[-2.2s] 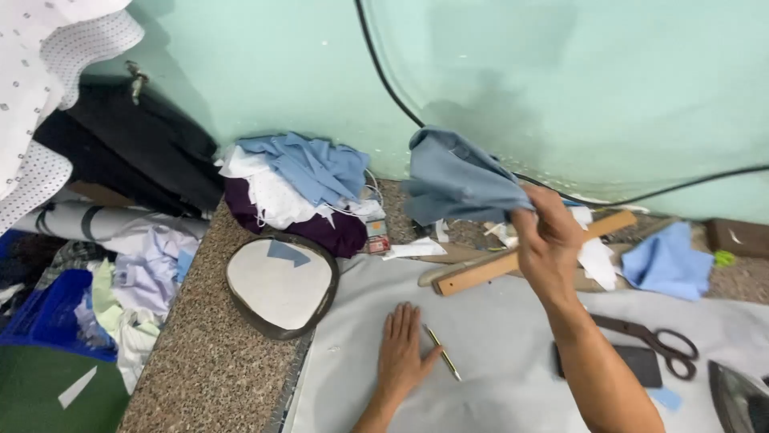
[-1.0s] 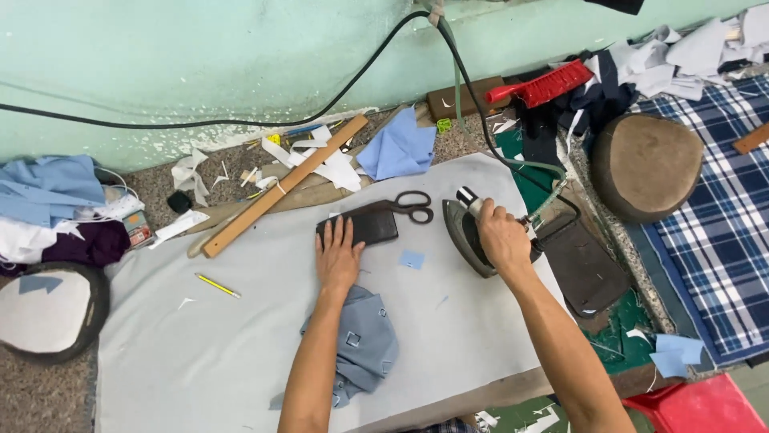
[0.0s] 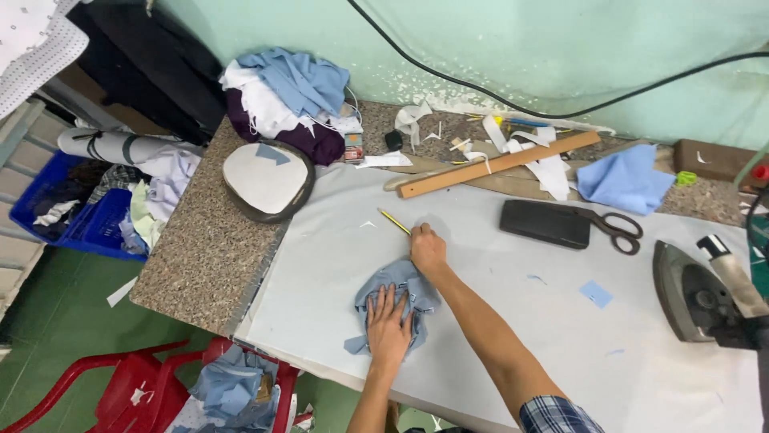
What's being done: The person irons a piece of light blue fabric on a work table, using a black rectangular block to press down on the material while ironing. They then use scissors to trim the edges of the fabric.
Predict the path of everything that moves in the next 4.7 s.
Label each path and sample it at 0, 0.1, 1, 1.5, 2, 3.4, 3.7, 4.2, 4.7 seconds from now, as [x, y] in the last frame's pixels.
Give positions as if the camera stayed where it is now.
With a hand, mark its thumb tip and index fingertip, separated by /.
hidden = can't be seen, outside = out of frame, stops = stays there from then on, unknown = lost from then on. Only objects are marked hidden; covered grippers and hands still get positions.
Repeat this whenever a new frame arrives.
blue-grey patterned fabric piece: [396, 303] [393, 302] [519, 313] [491, 330] [523, 380] [490, 311] [486, 313] [480, 328] [519, 251]
yellow pencil: [396, 223] [400, 198] [412, 129] stops
left hand: [411, 309]/[407, 291] [409, 307]/[405, 290] [507, 301]/[523, 295] [424, 309]/[412, 298] [549, 388]/[552, 360] [412, 321]/[414, 308] [511, 377]/[514, 362] [595, 327]/[590, 336] [379, 220]/[370, 217]
right hand: [416, 237]/[416, 237] [419, 214]/[418, 214] [545, 345]/[543, 331] [553, 341]/[588, 338] [549, 366]/[547, 370] [601, 388]/[630, 374] [597, 355]/[597, 358] [497, 387]/[520, 348] [636, 343]/[630, 335]

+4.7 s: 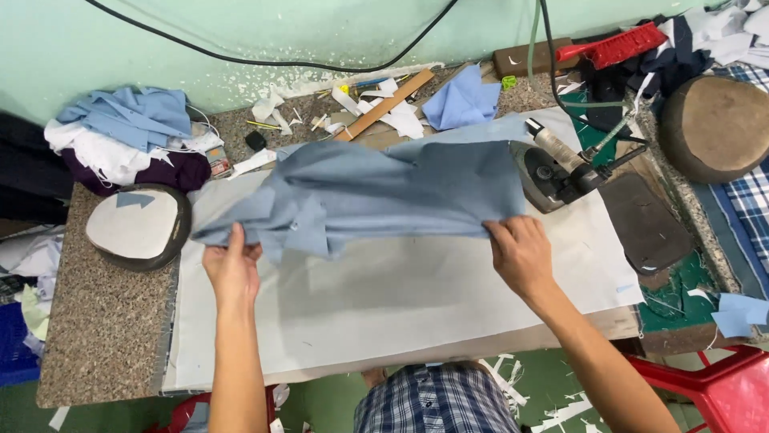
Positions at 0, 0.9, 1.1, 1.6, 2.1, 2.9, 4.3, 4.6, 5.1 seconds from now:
blue-grey patterned fabric piece: [379, 195] [398, 289] [398, 289] [395, 291] [388, 286] [394, 302] [411, 297] [416, 302] [385, 315]
left hand: [238, 219]/[232, 219] [418, 309]/[403, 283] [326, 257]/[309, 246] [320, 341]/[317, 343] [356, 314]/[348, 298] [350, 348]/[336, 319] [393, 323]/[364, 304] [329, 353]/[297, 346] [295, 368]/[274, 346]
right hand: [495, 231]/[487, 227] [455, 284]/[468, 260] [456, 285]/[470, 263] [454, 285]/[468, 264] [450, 292]/[465, 269] [457, 301]/[466, 273] [471, 327]/[470, 288] [495, 338]/[492, 299] [485, 348]/[490, 313]

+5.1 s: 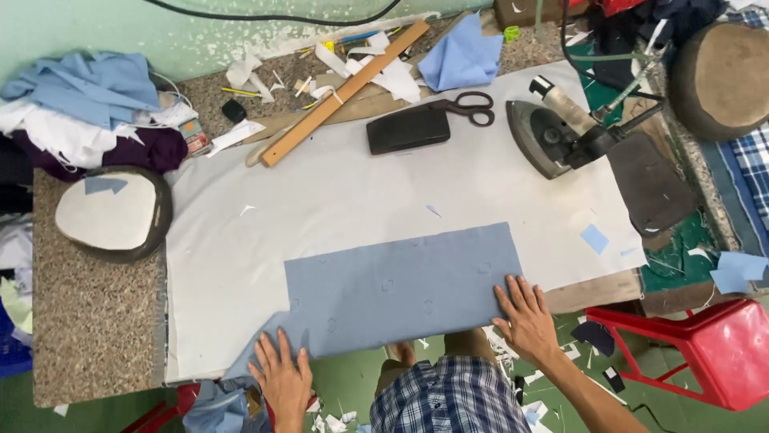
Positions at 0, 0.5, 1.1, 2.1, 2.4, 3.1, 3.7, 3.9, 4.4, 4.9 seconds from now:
steam iron: [558, 132] [558, 132] [558, 132] [558, 132] [558, 132] [558, 132] [553, 135] [553, 135] [357, 261] [352, 271]
white collar interfacing strip: hidden hidden hidden [454, 247] [556, 231] [440, 251] [308, 282] [295, 306] [198, 275] [234, 265]
left hand: [302, 352]/[278, 332] [382, 226]/[358, 204] [368, 209]/[345, 191] [365, 217]/[345, 201] [410, 231]/[401, 211] [414, 263]/[419, 251] [290, 312]/[296, 285] [259, 334]/[267, 312] [237, 260]/[241, 246] [296, 250]/[279, 229]
right hand: [492, 321]/[497, 286] [442, 201]/[439, 182] [401, 88]/[418, 91] [488, 269]/[487, 269] [586, 273]/[587, 269] [488, 277]/[486, 259] [551, 122]/[555, 99] [535, 115]/[549, 100] [323, 263]/[344, 253] [315, 261]/[340, 259]

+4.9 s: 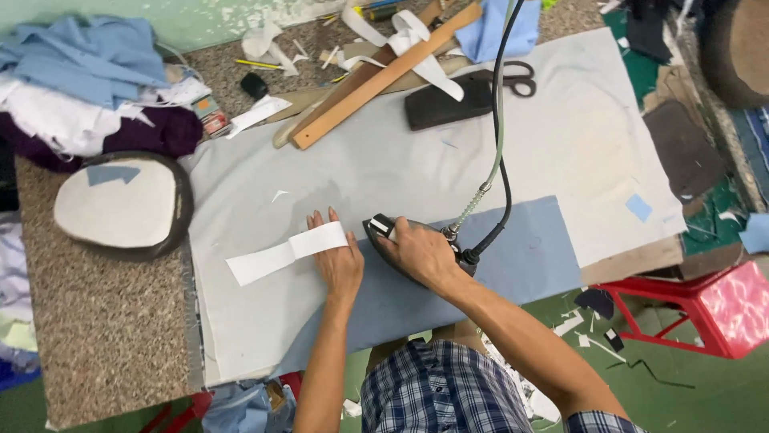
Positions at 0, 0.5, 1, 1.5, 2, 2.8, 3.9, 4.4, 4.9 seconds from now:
steam iron: [417, 250] [522, 224] [549, 204] [577, 131] [581, 129] [581, 129] [579, 125] [598, 148] [624, 212]
white collar interfacing strip: [288, 251] [317, 233] [323, 231] [395, 226] [407, 240] [458, 262] [438, 246] stops
left hand: [348, 232]/[331, 210] [379, 224]/[366, 199] [381, 222]/[365, 198] [422, 211]/[413, 194] [455, 232]/[446, 224] [420, 248]/[420, 240] [499, 274]/[481, 249] [504, 273]/[488, 246] [503, 265]/[481, 237]
right hand: [381, 242]/[404, 239] [501, 204]/[520, 207] [528, 182]/[550, 184] [555, 110]/[567, 106] [566, 231]/[560, 203] [533, 260]/[539, 264] [588, 119]/[604, 91] [595, 134]/[603, 112] [630, 195]/[642, 181]

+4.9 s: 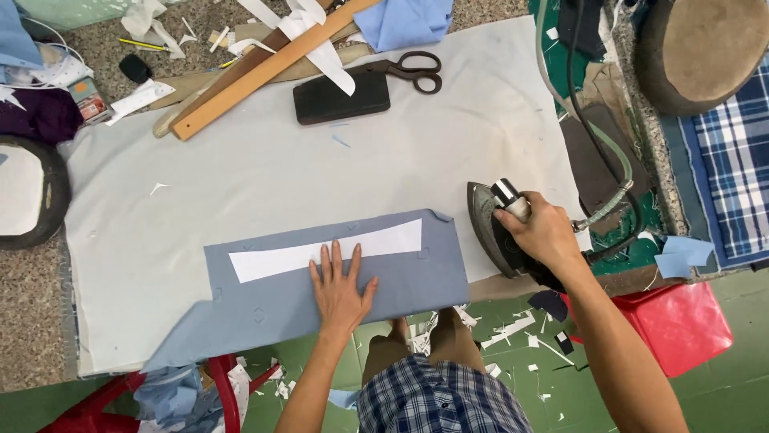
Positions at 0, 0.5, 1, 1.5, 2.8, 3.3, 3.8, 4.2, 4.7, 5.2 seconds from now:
black rectangular block: [341, 96] [341, 96] [341, 96] [341, 96] [341, 96] [342, 96] [291, 183] [339, 258] [354, 245] [355, 245]
steam iron: [511, 229] [512, 230] [452, 243] [429, 242] [427, 238] [430, 231] [426, 239] [426, 240] [433, 231] [434, 224]
left hand: [377, 277]/[359, 246] [381, 272]/[362, 242] [380, 272]/[361, 242] [379, 271]/[359, 242] [301, 244]/[277, 219] [351, 135]/[334, 100] [295, 205]/[276, 170] [339, 281]/[346, 249] [359, 269]/[362, 233] [359, 270]/[361, 234]
right hand: [499, 215]/[522, 198] [500, 211]/[520, 200] [434, 236]/[457, 219] [398, 230]/[424, 226] [400, 219]/[422, 222] [399, 217]/[420, 215] [438, 268]/[435, 235] [403, 226]/[419, 210] [414, 206]/[432, 212] [416, 200]/[436, 202]

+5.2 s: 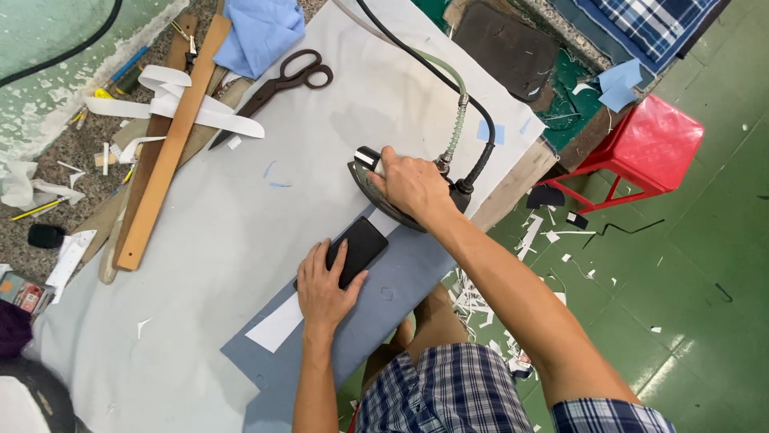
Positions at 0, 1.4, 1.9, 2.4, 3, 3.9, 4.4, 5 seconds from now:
black rectangular block: [348, 254] [347, 253] [390, 196] [393, 179] [396, 191] stops
steam iron: [402, 190] [401, 175] [430, 124] [449, 86] [442, 91] [346, 234] [358, 231] [340, 249]
left hand: [366, 272]/[347, 241] [366, 271]/[347, 240] [413, 202]/[386, 190] [417, 178]/[386, 178] [400, 212]/[370, 210] [330, 301]/[297, 295] [326, 302]/[292, 297] [266, 364]/[235, 379]
right hand: [372, 179]/[391, 170] [372, 169]/[390, 161] [401, 129]/[415, 114] [489, 97]/[463, 75] [415, 90]/[413, 65] [338, 264]/[320, 249] [358, 264]/[347, 237] [334, 281]/[334, 252]

